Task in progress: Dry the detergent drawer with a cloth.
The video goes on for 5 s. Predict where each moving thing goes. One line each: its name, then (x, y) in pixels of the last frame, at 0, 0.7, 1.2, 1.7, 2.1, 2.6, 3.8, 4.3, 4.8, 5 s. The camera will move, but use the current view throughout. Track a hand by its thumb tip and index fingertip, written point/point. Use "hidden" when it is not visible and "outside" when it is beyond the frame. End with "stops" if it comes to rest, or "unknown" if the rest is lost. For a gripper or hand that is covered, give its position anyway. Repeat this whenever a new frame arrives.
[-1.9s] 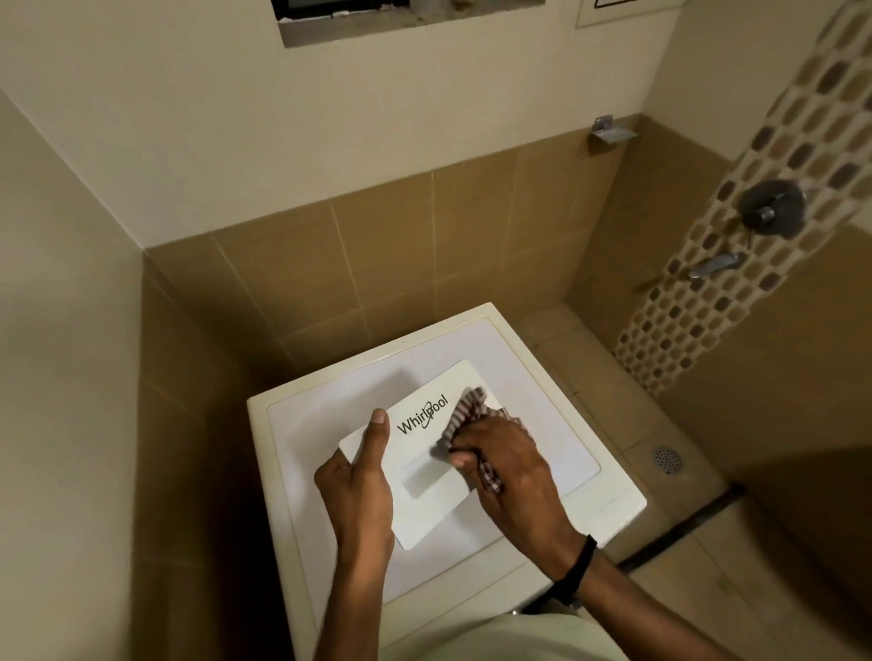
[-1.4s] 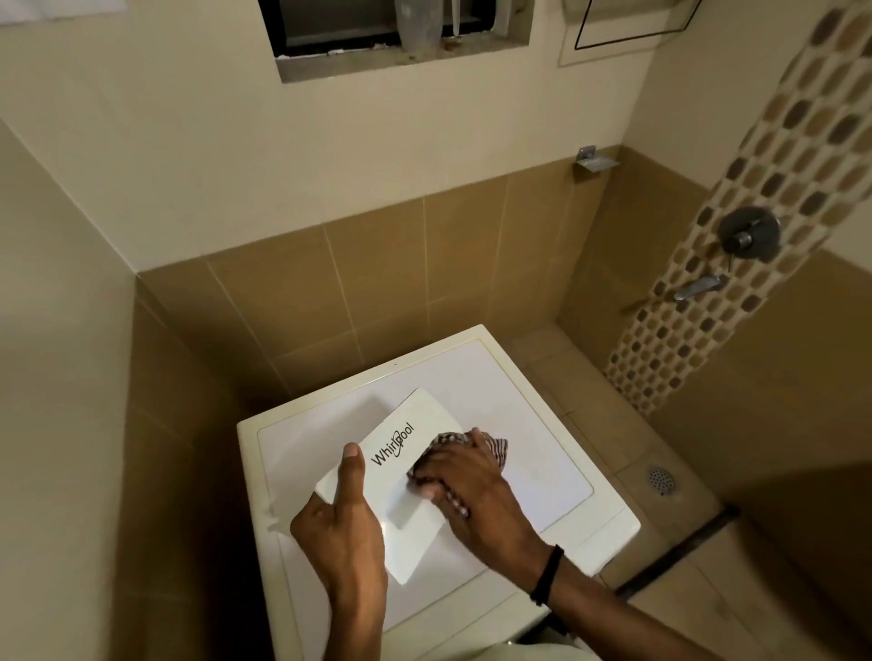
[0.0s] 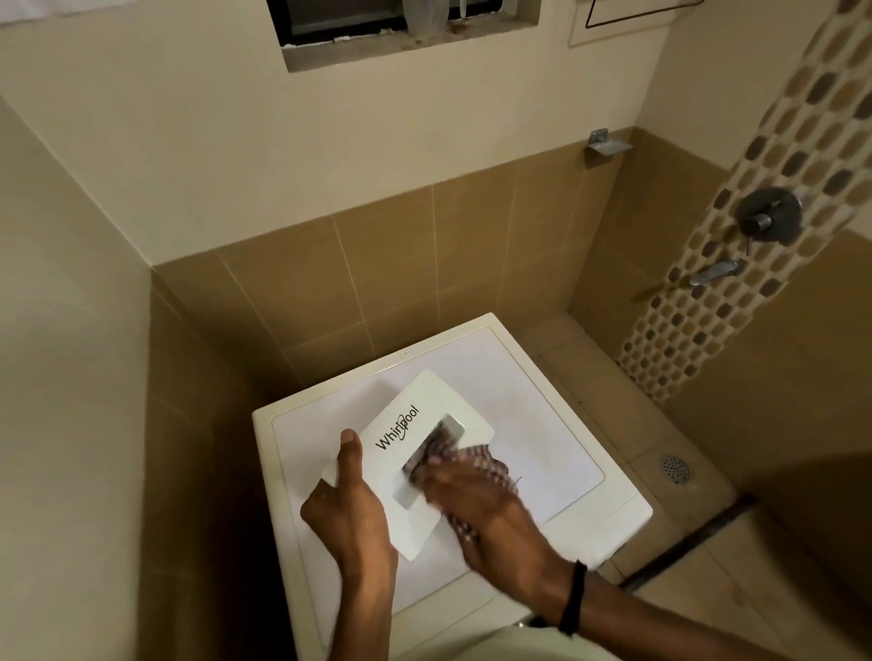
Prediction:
white Whirlpool detergent drawer: (406, 461) (419, 470) (424, 477) (411, 482) (405, 483) (443, 449) (409, 475) (430, 463) (411, 493) (422, 506)
maroon and white checked cloth: (463, 467) (455, 485) (525, 456) (440, 469) (437, 451) (402, 465) (455, 477) (423, 510) (462, 498) (475, 514)
left hand: (360, 436)/(364, 444) (375, 444)/(379, 449) (369, 445)/(388, 456) (370, 438)/(402, 470) (362, 441)/(393, 482) (361, 445)/(399, 471) (342, 464)/(356, 469) (349, 470)/(373, 482) (353, 473)/(365, 484) (355, 481)/(374, 490)
right hand: (460, 508)/(425, 475) (466, 494)/(437, 472) (545, 392)/(514, 401) (418, 495)/(402, 430) (423, 508)/(397, 437) (411, 564)/(378, 475) (471, 513)/(459, 449) (410, 601)/(383, 525) (464, 577)/(437, 489) (480, 563)/(449, 504)

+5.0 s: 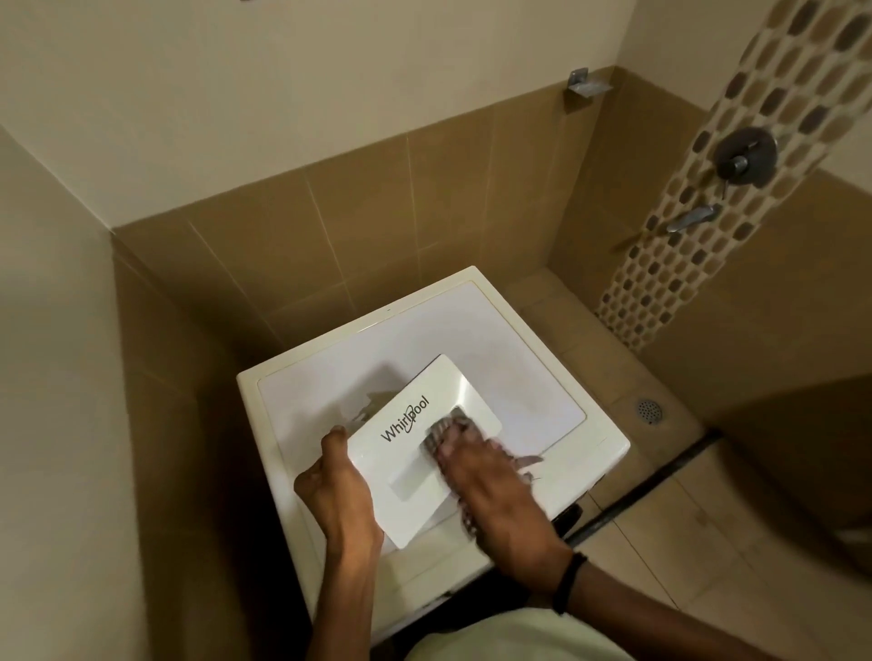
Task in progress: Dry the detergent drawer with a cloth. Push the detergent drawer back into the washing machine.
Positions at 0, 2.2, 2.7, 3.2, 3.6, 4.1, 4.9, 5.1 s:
white Whirlpool detergent drawer: (416, 447) outside outside outside outside outside outside outside
maroon and white checked cloth: (466, 452) outside outside outside outside outside outside outside
left hand: (348, 428)/(367, 434) outside outside outside outside outside outside outside
right hand: (472, 497)/(441, 445) outside outside outside outside outside outside outside

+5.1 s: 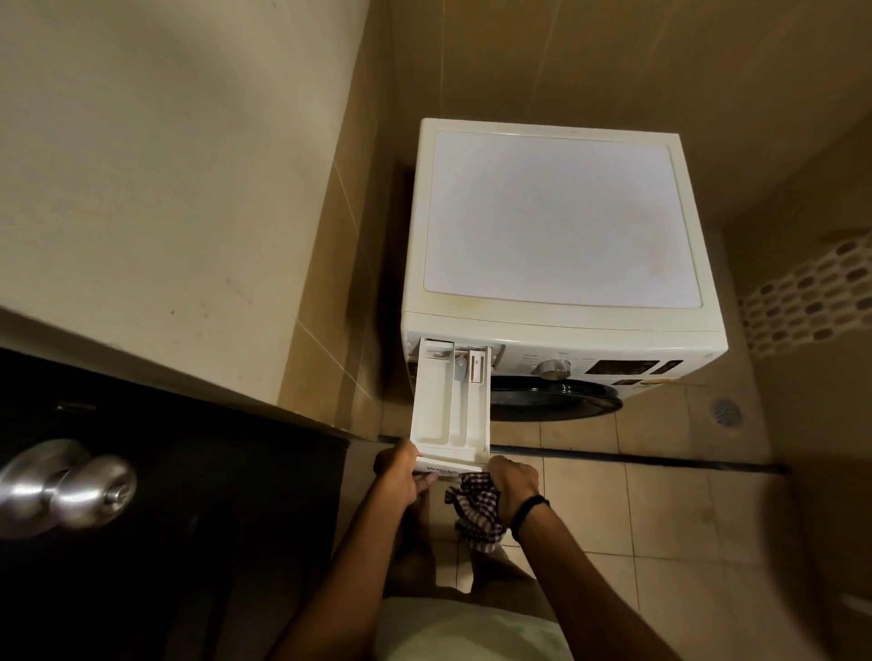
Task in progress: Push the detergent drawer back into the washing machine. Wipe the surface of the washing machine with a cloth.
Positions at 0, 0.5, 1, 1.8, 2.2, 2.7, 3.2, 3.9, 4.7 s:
white Whirlpool detergent drawer: (451, 406) (453, 387) (454, 371) (455, 352) (455, 359) (453, 393) (454, 392) (453, 354) (441, 347)
maroon and white checked cloth: (476, 508) (478, 474) (477, 449) (495, 444) (505, 476) (520, 505) (515, 502) (514, 489) (496, 308)
left hand: (415, 447)/(419, 448) (435, 411)/(432, 420) (447, 398)/(444, 389) (457, 371)/(459, 359) (463, 389)/(460, 371) (458, 469)/(443, 433) (463, 436)/(438, 433) (467, 355)/(434, 360) (430, 391)/(434, 396)
right hand: (489, 469)/(488, 470) (476, 414)/(487, 436) (476, 412)/(489, 395) (490, 431)/(496, 423) (500, 463)/(503, 449) (516, 480)/(518, 477) (513, 481)/(518, 476) (509, 470)/(516, 461) (504, 332)/(498, 292)

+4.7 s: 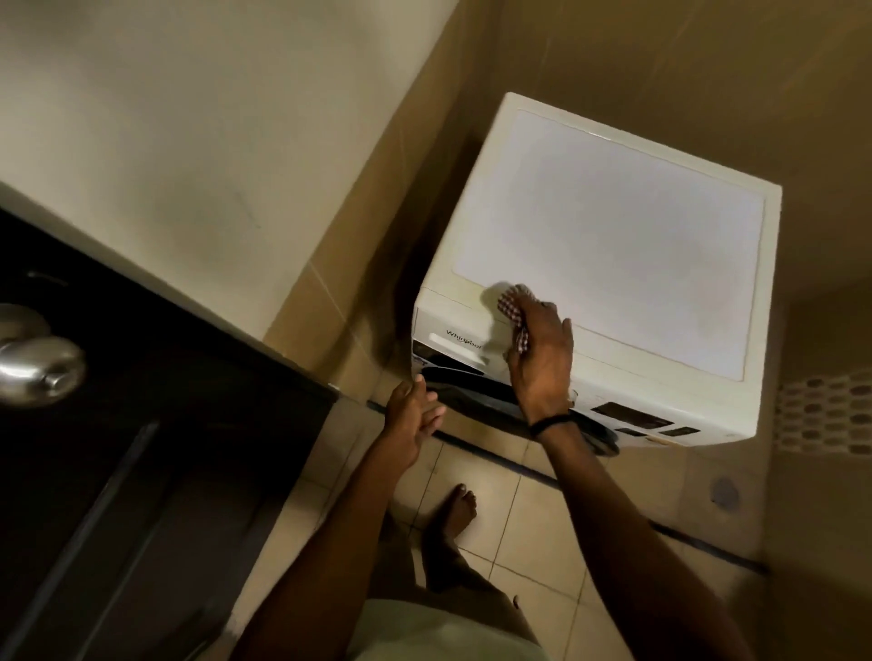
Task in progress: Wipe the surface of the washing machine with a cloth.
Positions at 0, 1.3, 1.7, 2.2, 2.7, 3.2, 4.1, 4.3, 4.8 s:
maroon and white checked cloth: (518, 313) (467, 336) (496, 364) (494, 337) (514, 371) (527, 357) (516, 383) (535, 368) (614, 370)
left hand: (424, 377)/(426, 383) (380, 433)/(379, 428) (403, 427)/(400, 423) (431, 427)/(427, 419) (439, 454)/(433, 444) (447, 457)/(443, 449) (476, 454)/(473, 445) (478, 448)/(479, 440) (535, 360)/(530, 343)
right hand: (518, 342)/(525, 298) (462, 368)/(436, 339) (497, 388)/(467, 366) (490, 374)/(461, 344) (502, 398)/(489, 363) (509, 389)/(498, 353) (519, 410)/(498, 389) (531, 384)/(532, 349) (592, 375)/(638, 370)

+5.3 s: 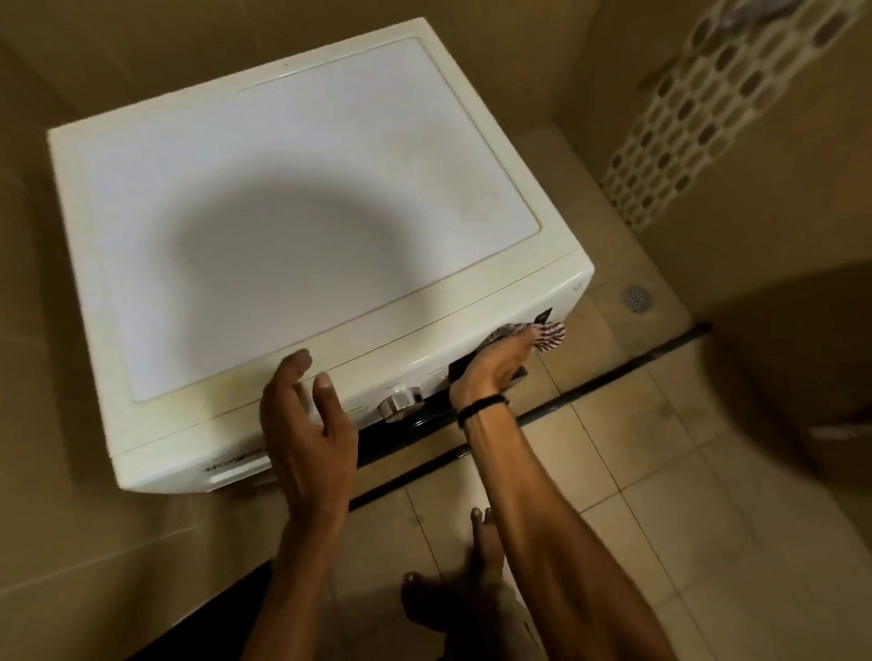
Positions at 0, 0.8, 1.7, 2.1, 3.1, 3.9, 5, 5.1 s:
maroon and white checked cloth: (529, 337) (583, 308) (571, 238) (526, 259) (282, 355) (476, 178) (392, 105) (419, 73)
left hand: (326, 380)/(309, 361) (402, 356)/(388, 340) (316, 341)/(304, 328) (162, 366)/(139, 352) (56, 402)/(39, 387) (189, 274)/(172, 261) (265, 187)/(207, 174) (255, 189)/(196, 177)
right hand: (527, 330)/(519, 339) (583, 297)/(568, 301) (556, 240)/(586, 228) (491, 266)/(524, 249) (249, 386)/(284, 335) (439, 181)/(468, 168) (372, 116)/(382, 92) (391, 81)/(406, 65)

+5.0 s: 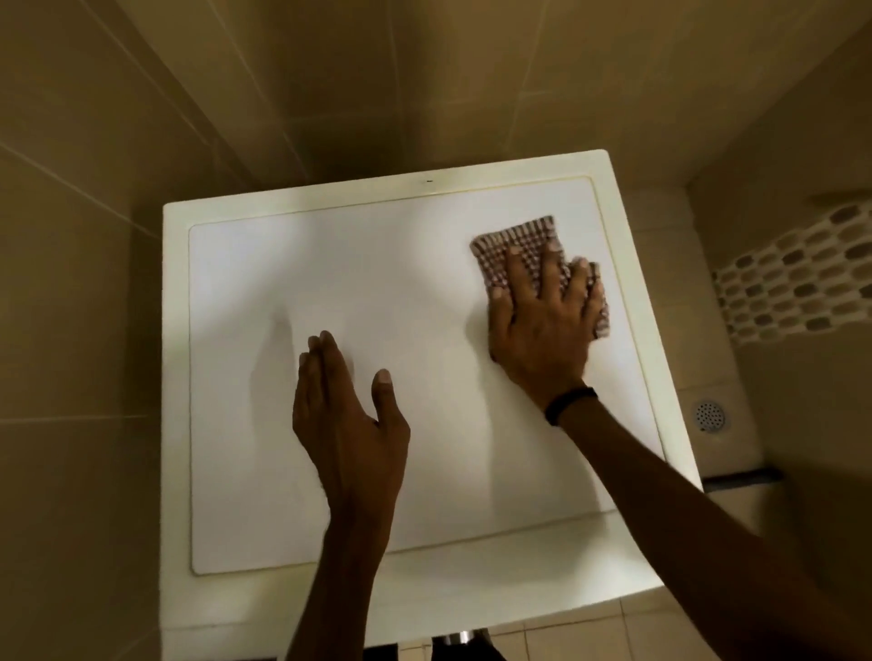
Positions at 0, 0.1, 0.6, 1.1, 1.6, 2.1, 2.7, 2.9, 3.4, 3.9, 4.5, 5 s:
maroon and white checked cloth: (538, 273) (582, 238) (534, 203) (366, 208) (216, 247) (397, 444) (487, 405) (383, 454) (448, 442) (583, 491) (463, 367) (551, 220)
left hand: (375, 372)/(318, 340) (364, 368)/(304, 337) (271, 360)/(214, 334) (187, 373)/(142, 343) (62, 424)/(38, 390) (85, 413)/(59, 384) (243, 400)/(217, 364) (302, 410)/(276, 369) (374, 420)/(345, 379) (439, 409)/(410, 369) (366, 396)/(339, 359) (273, 420)/(246, 387)
right hand: (513, 283)/(531, 247) (547, 241)/(568, 214) (485, 199)/(520, 178) (319, 206)/(347, 179) (174, 289)/(201, 245) (356, 450)/(402, 415) (442, 397)/(488, 372) (318, 502)/(354, 443) (420, 475)/(450, 424) (531, 520)/(561, 464) (426, 402)/(442, 352) (495, 230)/(522, 205)

